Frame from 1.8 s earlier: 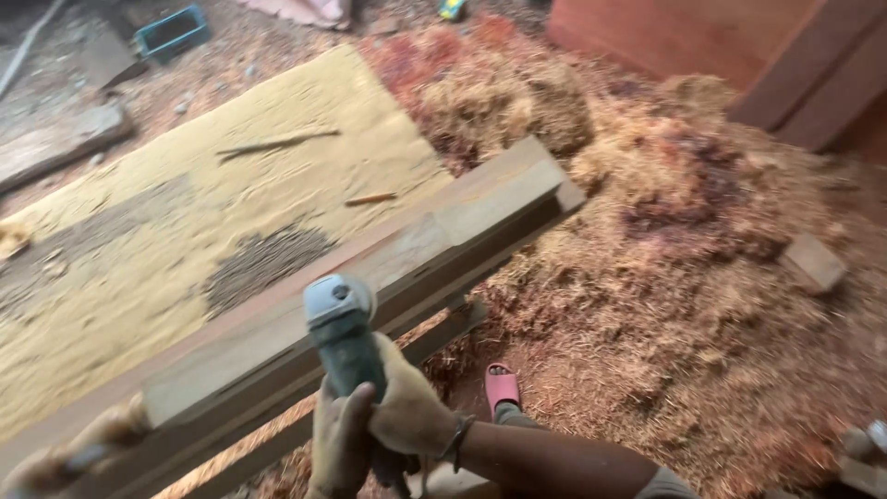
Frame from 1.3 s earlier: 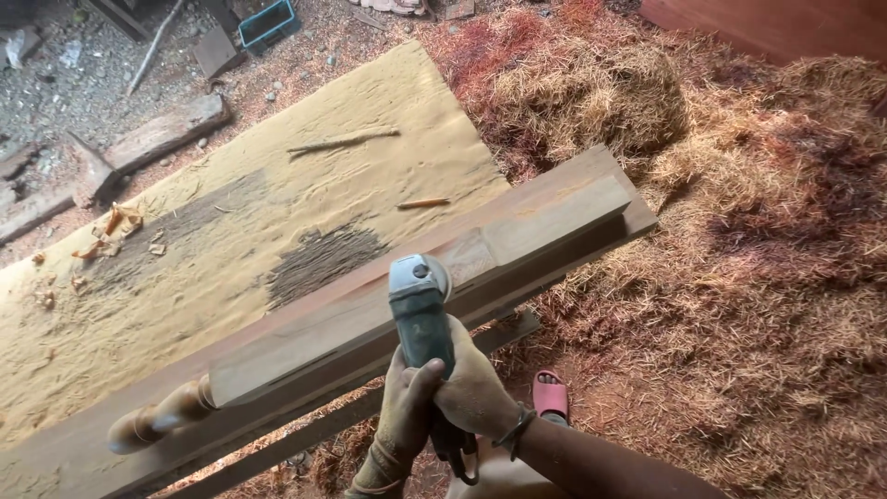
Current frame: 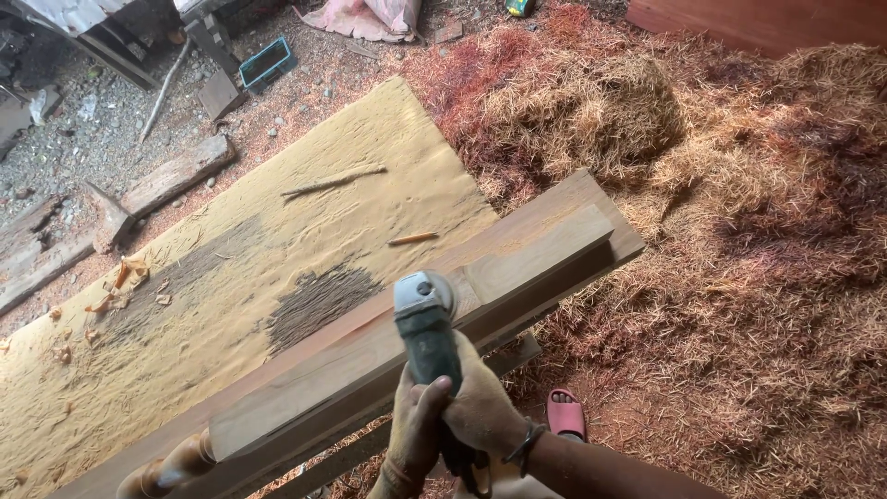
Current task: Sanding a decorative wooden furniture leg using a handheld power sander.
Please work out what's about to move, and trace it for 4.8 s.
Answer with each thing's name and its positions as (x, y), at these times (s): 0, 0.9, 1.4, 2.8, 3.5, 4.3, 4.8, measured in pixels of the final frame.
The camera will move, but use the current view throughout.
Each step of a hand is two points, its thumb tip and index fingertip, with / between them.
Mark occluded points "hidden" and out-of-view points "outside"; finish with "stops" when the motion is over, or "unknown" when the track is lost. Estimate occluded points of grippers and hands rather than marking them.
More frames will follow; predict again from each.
green handheld power sander: (435, 365) (413, 381) (445, 379) (437, 398) (403, 418) (422, 387) (420, 385)
left hand: (443, 378)/(435, 357) (426, 397)/(421, 373) (459, 399)/(449, 368) (455, 424)/(442, 379) (420, 442)/(412, 410) (436, 406)/(426, 376) (431, 401)/(424, 377)
right hand: (416, 395)/(432, 336) (403, 417)/(413, 354) (428, 415)/(445, 350) (423, 438)/(444, 367) (387, 461)/(402, 390) (407, 424)/(421, 366) (401, 423)/(416, 365)

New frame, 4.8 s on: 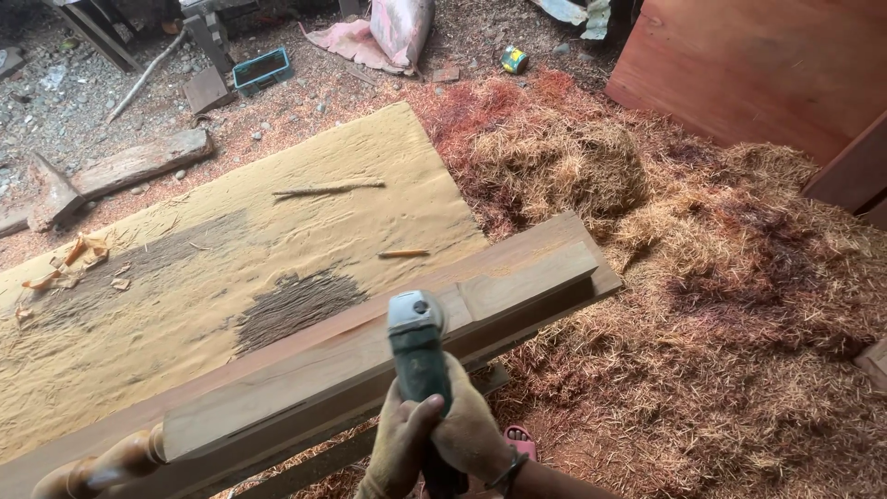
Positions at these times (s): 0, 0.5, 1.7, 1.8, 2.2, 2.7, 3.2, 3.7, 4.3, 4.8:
green handheld power sander: (423, 378) (372, 402) (443, 364) (435, 369) (444, 364) (431, 369) (379, 397) (284, 454) (404, 420) (326, 452)
left hand: (433, 394)/(420, 375) (388, 420)/(378, 402) (457, 383)/(443, 354) (450, 385)/(437, 359) (458, 381)/(445, 353) (444, 384)/(430, 360) (392, 415)/(384, 381) (294, 472)/(298, 437) (414, 445)/(410, 400) (342, 475)/(342, 437)
right hand: (407, 410)/(422, 357) (357, 437)/(374, 376) (426, 393)/(447, 340) (422, 395)/(444, 340) (428, 391)/(449, 337) (415, 397)/(435, 342) (358, 427)/(381, 370) (256, 497)/(285, 422) (378, 454)/(407, 391) (307, 497)/(337, 417)

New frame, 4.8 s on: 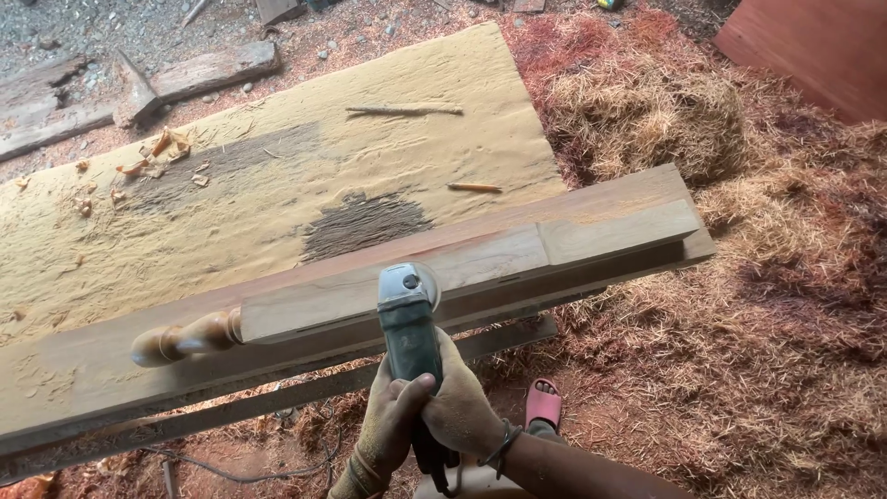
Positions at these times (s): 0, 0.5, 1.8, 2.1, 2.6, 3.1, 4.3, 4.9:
green handheld power sander: (413, 355) (504, 330) (377, 364) (382, 358) (512, 325) (475, 333) (536, 323) (542, 316)
left hand: (430, 376)/(421, 347) (519, 354)/(505, 320) (390, 383)/(388, 354) (391, 375)/(388, 350) (525, 342)/(511, 310) (488, 353)/(470, 325) (551, 346)/(531, 314) (557, 338)/(536, 308)
right hand: (400, 388)/(425, 325) (482, 356)/(509, 307) (361, 396)/(383, 334) (364, 389)/(388, 331) (490, 345)/(516, 297) (463, 361)/(487, 302) (518, 348)/(544, 299) (528, 342)/(550, 292)

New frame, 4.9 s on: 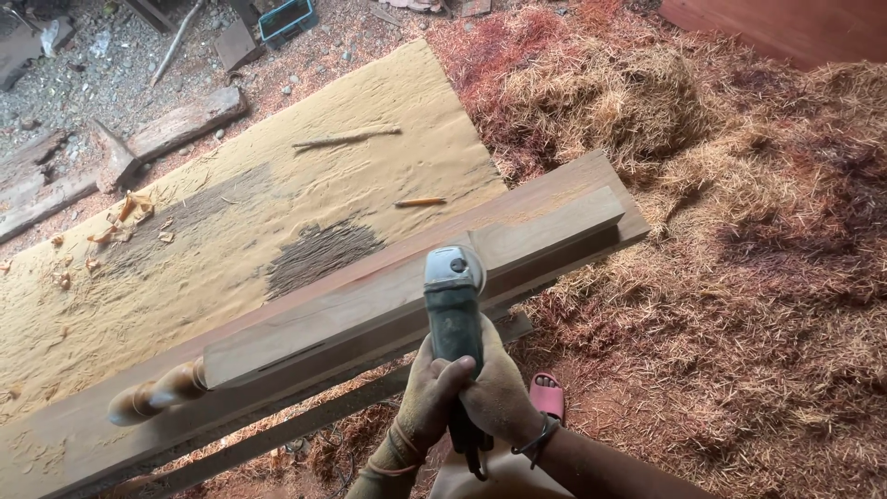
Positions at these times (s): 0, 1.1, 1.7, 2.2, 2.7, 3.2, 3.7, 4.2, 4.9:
green handheld power sander: (456, 338) (428, 335) (448, 322) (446, 322) (316, 392) (331, 398) (380, 383) (357, 395) (296, 422)
left hand: (467, 359)/(458, 328) (441, 347)/(435, 323) (460, 334)/(453, 310) (454, 337)/(449, 308) (327, 407)/(335, 380) (337, 417)/(345, 381) (390, 406)/(396, 363) (363, 416)/(370, 374) (305, 443)/(318, 406)
right hand: (437, 368)/(463, 312) (414, 360)/(434, 306) (432, 343)/(453, 295) (423, 345)/(451, 295) (294, 426)/(319, 363) (305, 432)/(335, 372) (359, 407)/(383, 359) (333, 424)/(358, 369) (276, 455)/(304, 391)

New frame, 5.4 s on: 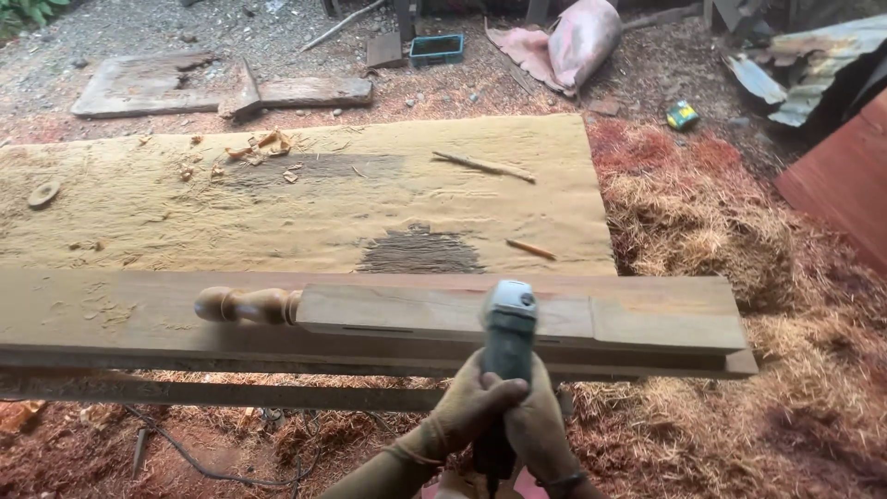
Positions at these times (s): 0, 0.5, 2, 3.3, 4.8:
green handheld power sander: (506, 366) (504, 345) (507, 331) (388, 348) (529, 367)
left hand: (523, 383)/(506, 354) (521, 364)/(513, 335) (519, 346)/(511, 320) (391, 368)/(395, 347) (542, 397)/(529, 362)
right hand: (489, 377)/(505, 348) (487, 351)/(505, 325) (486, 338)/(512, 309) (361, 370)/(397, 324) (511, 383)/(538, 344)

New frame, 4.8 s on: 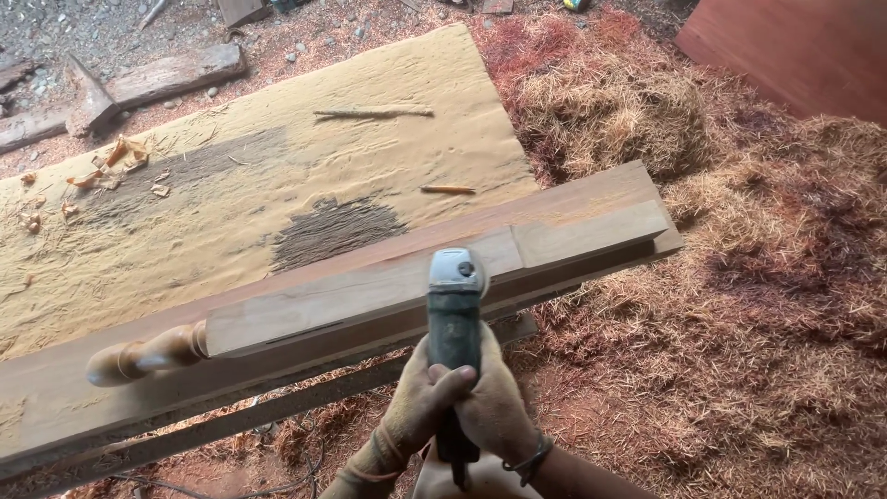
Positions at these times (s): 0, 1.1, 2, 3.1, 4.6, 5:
green handheld power sander: (455, 344) (484, 338) (485, 345) (481, 303) (258, 381) (265, 379)
decorative wooden furniture leg: (377, 290) (377, 290) (377, 290) (426, 272) (383, 284) (381, 282)
left hand: (471, 372)/(461, 334) (502, 364)/(486, 332) (506, 375)/(489, 329) (205, 391)/(185, 329) (165, 385)/(149, 353) (163, 384)/(147, 352)
right hand: (437, 369)/(459, 317) (469, 368)/(492, 314) (467, 372)/(489, 319) (455, 336)/(489, 298) (230, 409)/(281, 356) (236, 404)/(286, 358)

